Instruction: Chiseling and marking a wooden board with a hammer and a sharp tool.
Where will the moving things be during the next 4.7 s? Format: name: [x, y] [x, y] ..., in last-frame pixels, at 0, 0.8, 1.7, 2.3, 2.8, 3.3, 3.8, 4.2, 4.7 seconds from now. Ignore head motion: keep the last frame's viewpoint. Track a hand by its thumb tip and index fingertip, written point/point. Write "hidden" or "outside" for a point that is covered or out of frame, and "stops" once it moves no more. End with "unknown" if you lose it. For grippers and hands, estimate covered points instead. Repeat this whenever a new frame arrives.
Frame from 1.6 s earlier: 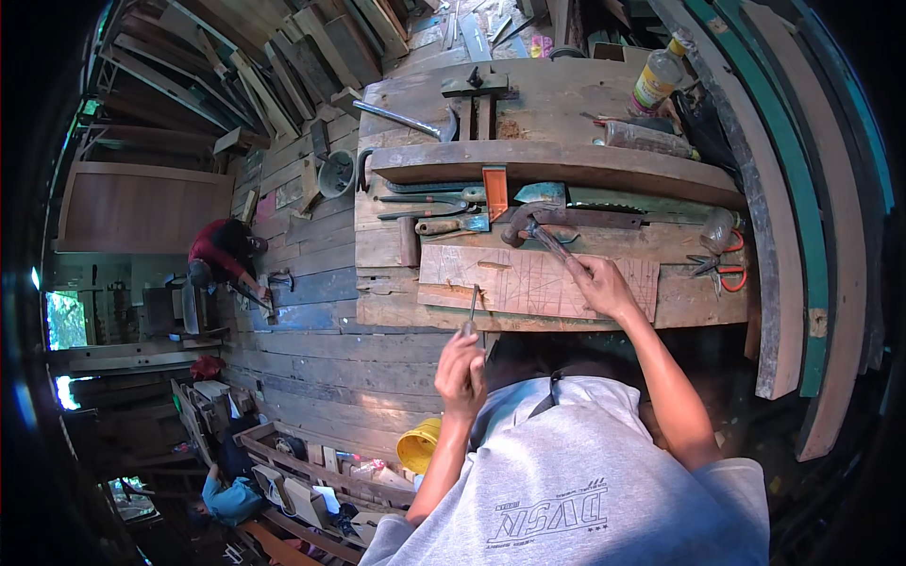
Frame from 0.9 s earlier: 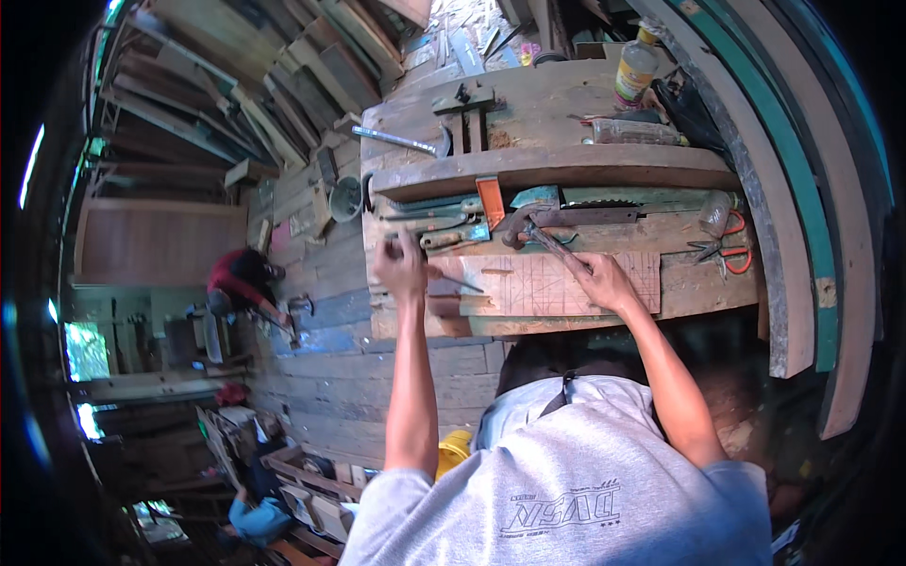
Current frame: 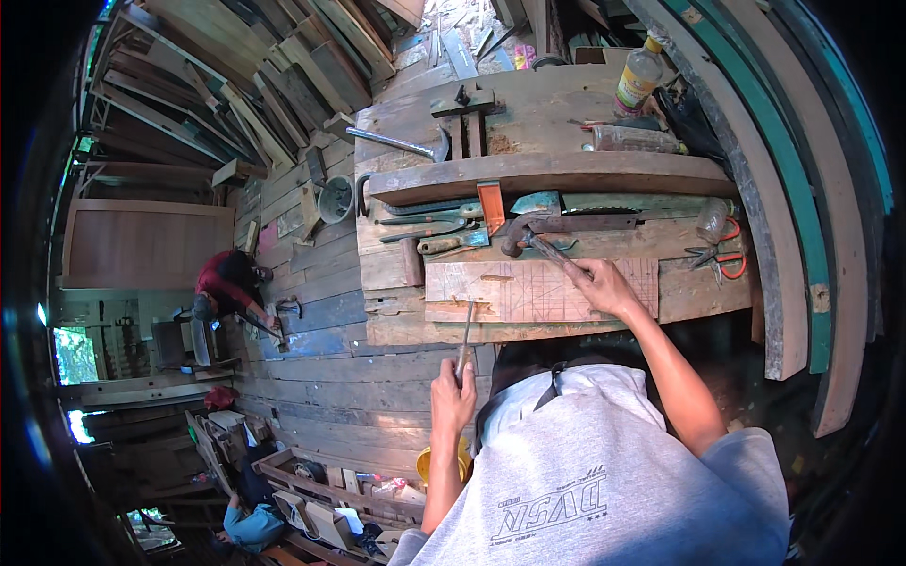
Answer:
claw hammer: [552, 252] [549, 255] [551, 256] [554, 255] [553, 254] [556, 253] [553, 249] [557, 246] [570, 242]
wooden-handled chisel: [463, 351] [469, 347] [474, 344] [473, 343] [476, 341] [484, 327] [436, 322] [463, 293] [527, 306]
left hand: [470, 364]/[461, 367] [472, 357]/[461, 369] [480, 352]/[469, 360] [478, 351]/[466, 362] [484, 348]/[471, 359] [491, 334]/[478, 341] [443, 333]/[429, 327] [487, 292]/[476, 288] [557, 289]/[538, 299]
right hand: [567, 266]/[572, 272] [565, 267]/[570, 270] [566, 267]/[572, 276] [568, 268]/[571, 272] [569, 266]/[574, 274] [571, 268]/[578, 277] [569, 264]/[581, 279] [573, 261]/[581, 279] [587, 263]/[597, 281]

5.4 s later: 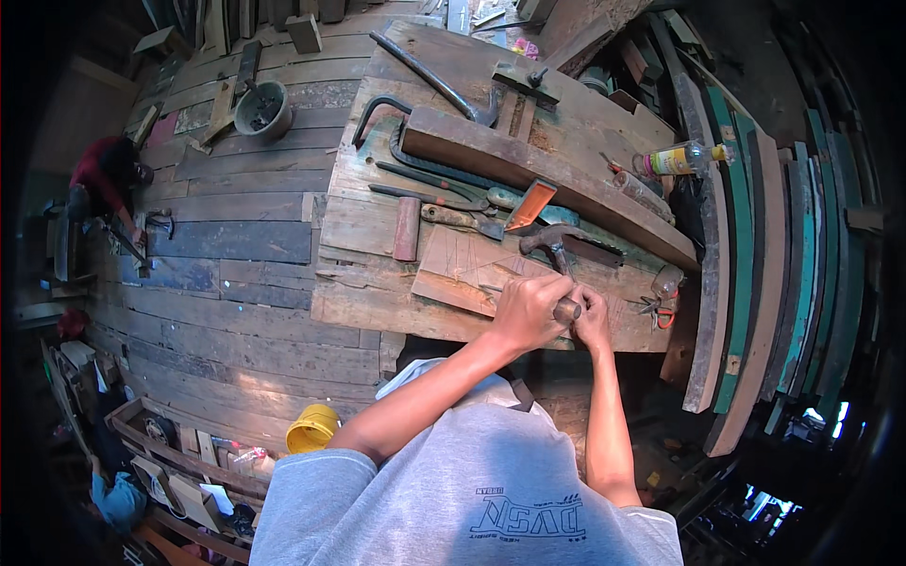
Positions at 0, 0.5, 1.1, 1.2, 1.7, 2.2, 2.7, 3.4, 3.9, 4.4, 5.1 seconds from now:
claw hammer: [559, 262] [586, 286] [614, 366] [650, 382] [630, 364] [629, 345] [618, 354] [665, 355] [570, 263] [553, 293] [539, 277]
wooden-handled chisel: [544, 304] [539, 304] [531, 299] [532, 301] [533, 298] [535, 296] [534, 296] [535, 295] [548, 311] [561, 266] [517, 235]
left hand: [577, 293]/[558, 298] [571, 288]/[549, 301] [556, 301]/[546, 295] [558, 303]/[549, 297] [558, 295]/[549, 291] [559, 295]/[550, 293] [558, 296]/[551, 291] [560, 299]/[547, 290] [586, 319]/[583, 302] [586, 266]/[579, 248] [572, 198]/[567, 176]
right hand: [573, 289]/[569, 294] [597, 306]/[586, 324] [617, 390]/[602, 399] [643, 405]/[616, 406] [622, 397]/[604, 403] [617, 393]/[601, 407] [629, 397]/[604, 410] [654, 394]/[621, 406] [588, 304]/[575, 327] [541, 308]/[551, 316] [545, 313]/[545, 308]

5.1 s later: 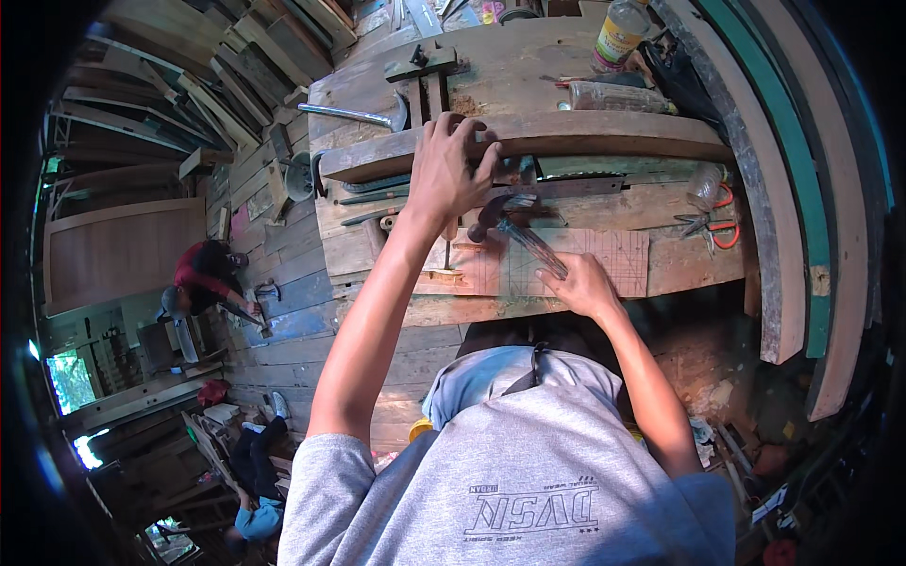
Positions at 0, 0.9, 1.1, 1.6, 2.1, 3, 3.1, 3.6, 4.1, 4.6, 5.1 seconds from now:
wooden-handled chisel: [452, 212] [397, 237] [388, 251] [402, 279] [439, 306] [435, 232] [427, 239] [414, 280] [445, 304] [431, 238] [415, 276]
left hand: [493, 149]/[480, 129] [386, 210]/[372, 181] [366, 229]/[344, 217] [410, 274]/[401, 268] [452, 323]/[448, 304] [444, 224]/[429, 227] [444, 162]/[422, 156] [421, 283]/[402, 287] [449, 314]/[437, 321] [432, 197]/[422, 209] [435, 282]/[439, 271]

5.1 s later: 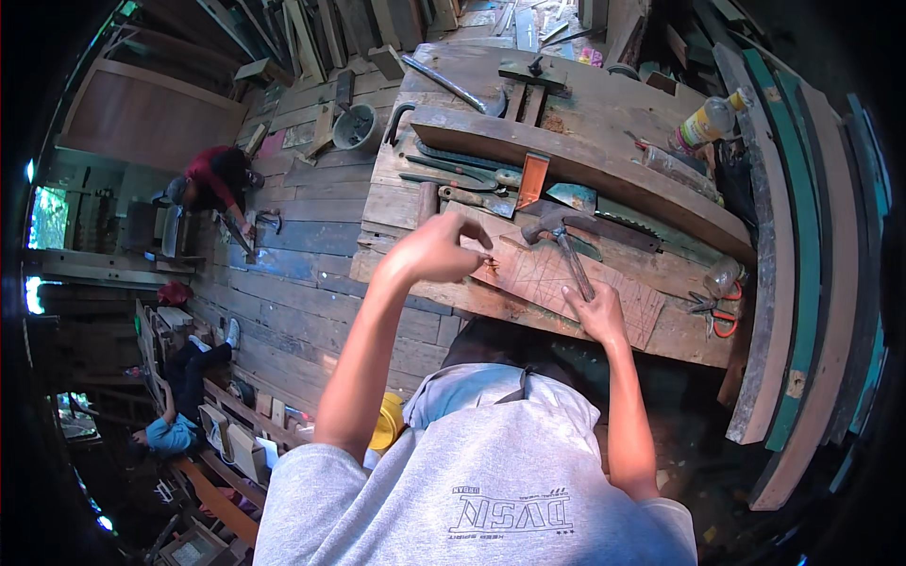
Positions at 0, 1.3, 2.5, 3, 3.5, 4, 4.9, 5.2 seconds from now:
claw hammer: [569, 255] [672, 273] [677, 271] [638, 278] [622, 280] [627, 256] [607, 256] [609, 254]
wooden-handled chisel: [460, 248] [534, 251] [536, 253] [539, 253] [540, 251] [542, 248] [541, 228] [547, 247]
left hand: [479, 259]/[482, 253] [560, 230]/[544, 242] [555, 248]/[539, 243] [563, 245]/[541, 242] [563, 243]/[544, 239] [563, 243]/[546, 236] [562, 218]/[552, 215] [570, 248]/[559, 241]
right hand: [568, 291]/[578, 296] [664, 312]/[654, 323] [668, 310]/[661, 344] [636, 321]/[639, 343] [624, 320]/[624, 352] [634, 273]/[624, 302] [592, 279]/[592, 300] [596, 274]/[591, 294]

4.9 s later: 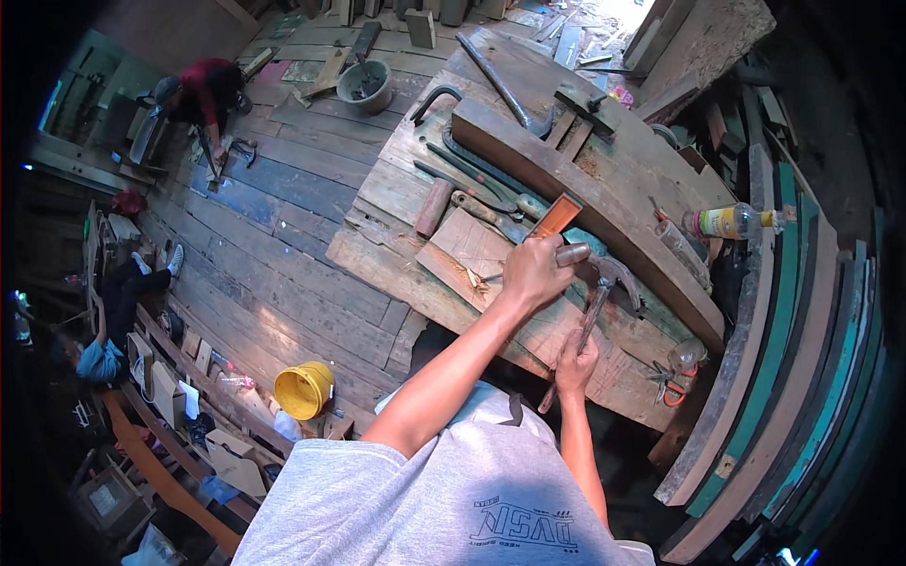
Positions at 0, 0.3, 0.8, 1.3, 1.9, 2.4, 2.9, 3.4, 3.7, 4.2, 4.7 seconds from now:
claw hammer: [595, 308] [596, 307] [591, 303] [588, 300] [589, 297] stops
wooden-handled chisel: [542, 263] [544, 286] [537, 292] [535, 297] [542, 313] [530, 327] [443, 280] [446, 296] [444, 295] [432, 281] [451, 295]
left hand: [566, 261]/[557, 254] [567, 293]/[558, 284] [556, 307]/[553, 295] [548, 311]/[540, 300] [560, 334]/[558, 316] [548, 341]/[553, 329] [470, 295]/[472, 280] [463, 296]/[467, 281] [459, 300]/[464, 283] [451, 273]/[448, 261] [462, 300]/[471, 272]
right hand: [575, 326]/[566, 344] [579, 323]/[566, 337] [574, 322]/[562, 333] [577, 319]/[559, 319] [573, 322]/[564, 321] [575, 314]/[559, 328] stops

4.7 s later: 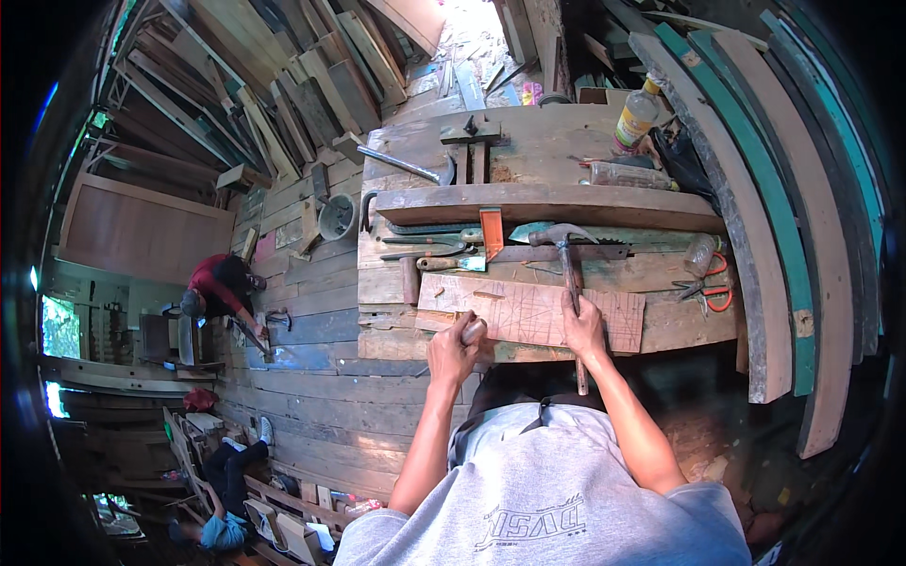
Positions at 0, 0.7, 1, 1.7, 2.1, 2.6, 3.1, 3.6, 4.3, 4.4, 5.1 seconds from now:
claw hammer: [569, 272] [568, 272] [567, 270] [561, 277] [517, 290] [511, 292] [510, 293] [507, 295] [508, 289] [508, 289] [515, 287]
wooden-handled chisel: [464, 338] [457, 333] [462, 338] [454, 346] [449, 336] [452, 339] [432, 320] [433, 324] [422, 321] [429, 323] [515, 349]
left hand: [475, 337]/[469, 312] [473, 333]/[474, 319] [479, 328]/[470, 321] [471, 335]/[464, 321] [469, 326]/[459, 314] [468, 335]/[470, 316] [449, 315]/[434, 317] [444, 326]/[439, 320] [445, 313]/[429, 319] [451, 313]/[435, 322] [536, 353]/[529, 343]
right hand: [564, 291]/[571, 313] [562, 291]/[569, 315] [561, 290]/[565, 311] [557, 299]/[567, 317] [528, 302]/[538, 320] [519, 314]/[518, 302] [518, 313]/[517, 305] [516, 314]/[511, 296] [519, 311]/[518, 302] [519, 311]/[520, 304] [528, 308]/[540, 318]

